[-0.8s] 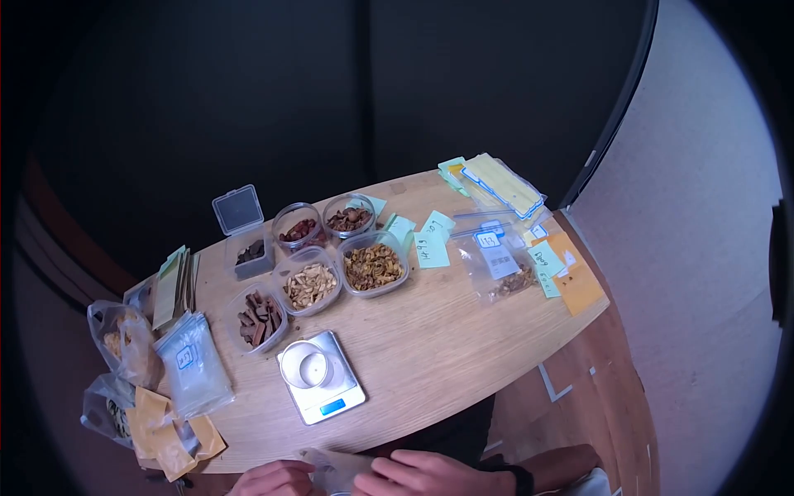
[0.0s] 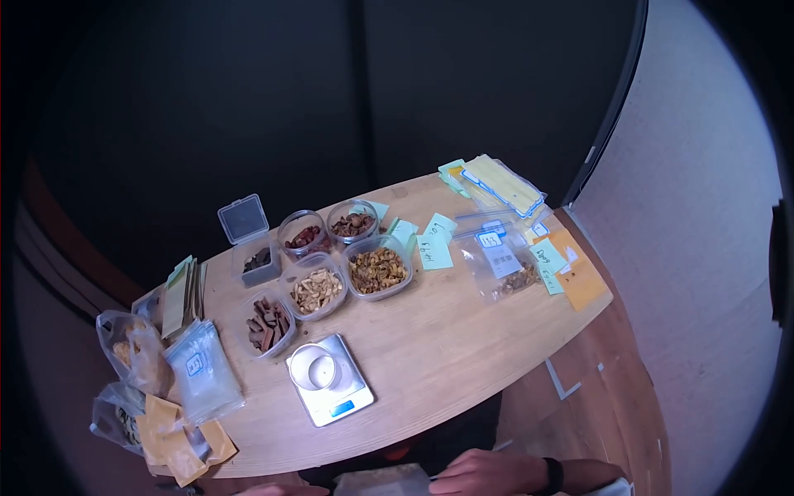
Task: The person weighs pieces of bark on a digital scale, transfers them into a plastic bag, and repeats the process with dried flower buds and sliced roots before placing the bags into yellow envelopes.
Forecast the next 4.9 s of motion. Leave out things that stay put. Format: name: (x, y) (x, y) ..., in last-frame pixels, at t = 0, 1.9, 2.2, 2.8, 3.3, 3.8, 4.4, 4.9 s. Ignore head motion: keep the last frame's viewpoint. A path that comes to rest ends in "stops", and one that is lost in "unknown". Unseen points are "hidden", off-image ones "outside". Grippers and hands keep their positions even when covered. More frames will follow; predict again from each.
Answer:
yellow window envelope: (198, 451) hidden (177, 466) (221, 427) (267, 445) (235, 442) (324, 442) (293, 431)
yellow envelope: hidden (156, 414) (156, 414) (156, 414) (168, 418) (202, 410) (303, 392) (288, 411)
yellow envelope with torn white label: (165, 425) (165, 425) (165, 425) (165, 425) (165, 425) (165, 425) (167, 431) (173, 452)

